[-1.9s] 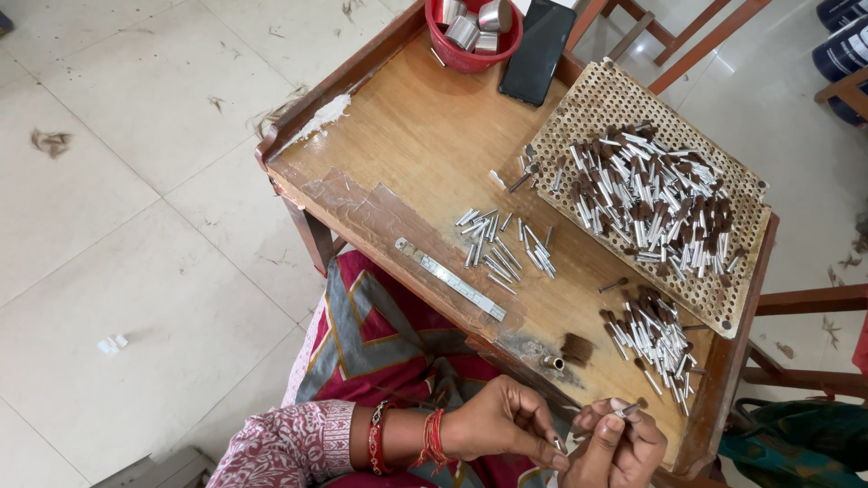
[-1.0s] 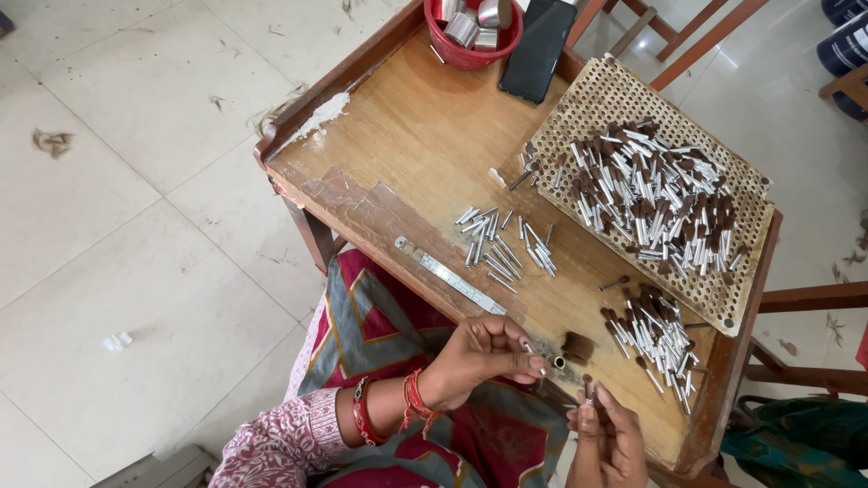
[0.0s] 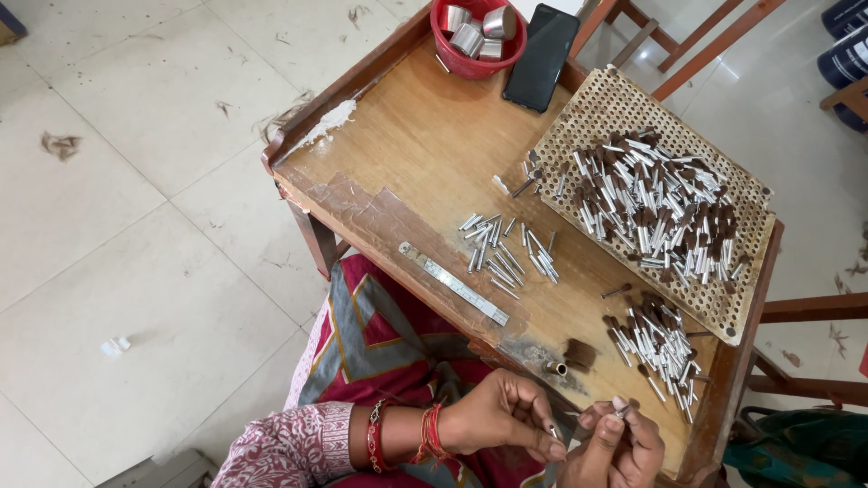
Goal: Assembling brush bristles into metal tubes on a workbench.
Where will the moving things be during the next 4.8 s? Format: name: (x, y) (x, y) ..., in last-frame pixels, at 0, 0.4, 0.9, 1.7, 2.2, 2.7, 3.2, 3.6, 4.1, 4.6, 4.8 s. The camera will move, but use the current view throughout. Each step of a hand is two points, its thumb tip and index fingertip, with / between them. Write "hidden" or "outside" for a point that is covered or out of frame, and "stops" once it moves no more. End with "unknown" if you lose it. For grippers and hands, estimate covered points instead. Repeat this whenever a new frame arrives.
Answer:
small brush head with silver tube and brown bristles: (555, 434) (540, 380) (521, 342) (523, 369) (528, 361) (546, 383) (545, 397) (546, 396) (550, 403) (556, 395) (553, 394)
thin wooden stick with metal tip: (617, 415) (606, 409) (577, 402) (541, 398) (694, 389) stops
left hand: (550, 442)/(545, 432) (538, 391)/(539, 379) (521, 354)/(522, 347) (518, 376)/(520, 369) (522, 372)/(528, 359) (537, 394)/(541, 381) (537, 406)/(541, 394) (538, 408)/(544, 396) (523, 426)/(547, 415) (490, 405)/(509, 384) (485, 388)/(497, 362)
right hand: (616, 422)/(631, 415) (608, 419)/(617, 411) (580, 414)/(588, 399) (542, 409)/(545, 393) (682, 412)/(695, 375) (554, 393)/(556, 380) (557, 402)/(558, 393) (558, 403)/(560, 394) (557, 413)/(552, 404) (561, 411)/(562, 398) (556, 413)/(561, 398)

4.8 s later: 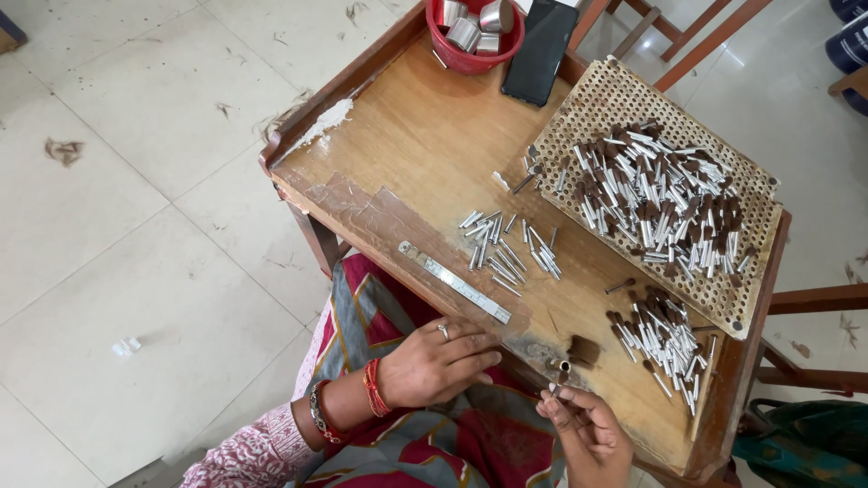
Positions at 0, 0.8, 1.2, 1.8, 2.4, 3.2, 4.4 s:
small brush head with silver tube and brown bristles: (553, 388) (548, 389) (547, 390) (543, 394) (538, 395) (534, 395) (507, 365)
steel ruler: (454, 282) (452, 286) (448, 294) (455, 300) stops
left hand: (484, 383)/(495, 357) (464, 344)/(473, 307) (455, 334)/(475, 311) (470, 341)/(489, 323) (465, 346)/(492, 328) (471, 347)/(495, 327) (471, 344)/(487, 320)
right hand: (557, 407)/(562, 392) (553, 405)/(558, 394) (551, 405)/(555, 394) (549, 414)/(555, 398) (543, 411)/(549, 398) (536, 409)/(541, 399) (516, 382)/(520, 366)

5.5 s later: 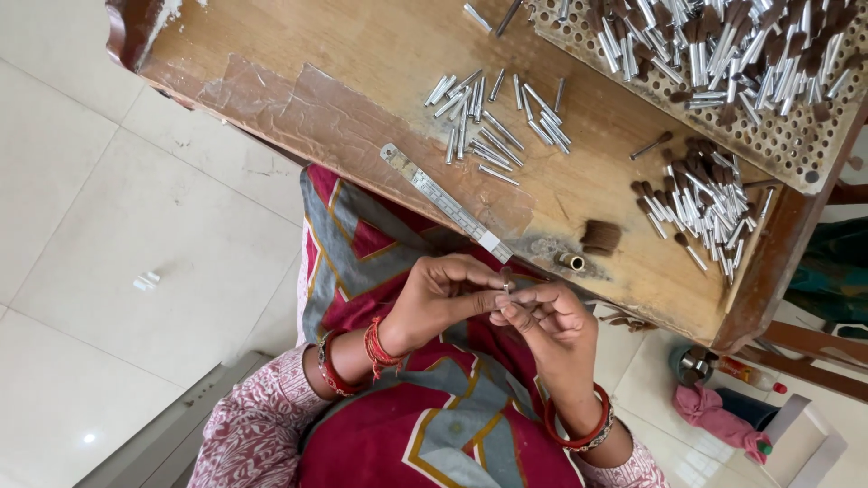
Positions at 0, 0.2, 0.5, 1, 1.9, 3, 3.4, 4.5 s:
small brush head with silver tube and brown bristles: (507, 283) (507, 279) (508, 294) (515, 302) (522, 268) (689, 232) stops
small brass cylinder cup: (571, 260) (571, 260) (571, 260) (571, 260) (571, 260) (571, 260) (575, 264) (680, 267)
left hand: (496, 299)/(502, 280) (495, 292)/(504, 278) (493, 302)/(505, 288) (503, 313)/(508, 306) (481, 237)/(486, 214) (587, 231)/(592, 211) (560, 242)/(563, 222) (511, 238)/(509, 223)
right hand: (513, 308)/(519, 297) (514, 309)/(518, 299) (528, 296)/(525, 279) (522, 297)/(521, 292) (527, 289)/(531, 273) (663, 273)/(686, 255) (560, 297)/(585, 255) (598, 256)/(623, 203)

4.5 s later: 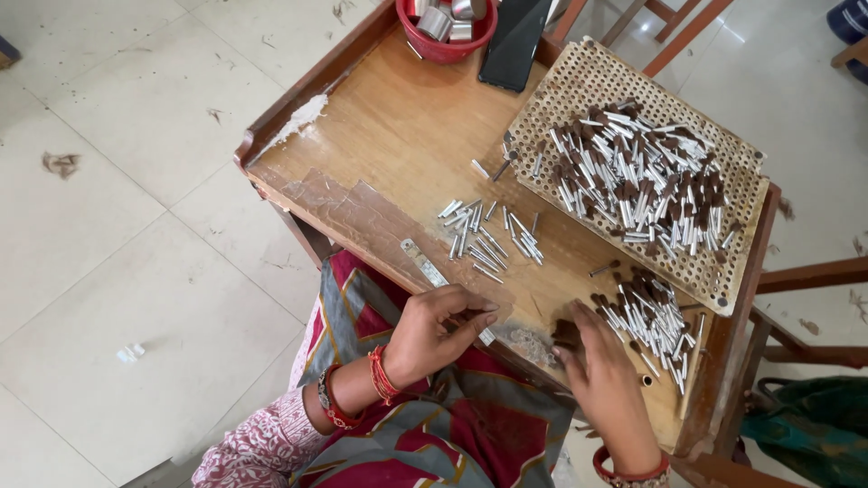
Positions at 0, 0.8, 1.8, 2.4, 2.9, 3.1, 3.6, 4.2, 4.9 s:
small tuft of brown bristles: hidden hidden hidden hidden (556, 358) (554, 355) (562, 356) (558, 363) (541, 374)
left hand: (489, 320)/(489, 309) (551, 355)/(552, 308) (560, 337)/(569, 331) (560, 346)/(571, 325) (566, 327)/(573, 304) (562, 327)/(563, 301) (561, 343)/(569, 323) (562, 332)/(575, 317) (537, 379)/(533, 355)
right hand: (562, 349)/(577, 306) (634, 407)/(623, 340) (592, 390)/(570, 360) (569, 373)/(566, 364) (563, 372)/(563, 358) (567, 372)/(561, 357) (562, 371)/(565, 352) (560, 375)/(563, 360) (553, 387)/(557, 376)

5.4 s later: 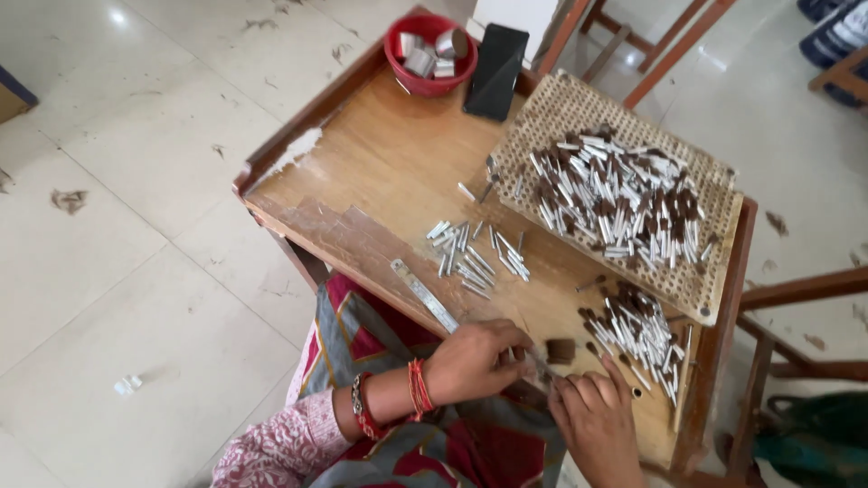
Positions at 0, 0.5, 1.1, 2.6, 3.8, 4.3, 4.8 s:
small tuft of brown bristles: (545, 377) (551, 369) (551, 381) (541, 393) (546, 387) (547, 396) (547, 396)
left hand: (525, 369)/(526, 349) (559, 351)/(559, 336) (550, 363)/(570, 345) (547, 389)/(547, 365) (474, 276)/(473, 259) (433, 259)/(438, 240) (436, 266)/(438, 249)
right hand: (553, 394)/(558, 384) (556, 387)/(556, 367) (555, 391)/(558, 374) (552, 396)/(554, 379) (543, 400)/(551, 375) (512, 406)/(518, 395) (500, 409)/(504, 405)

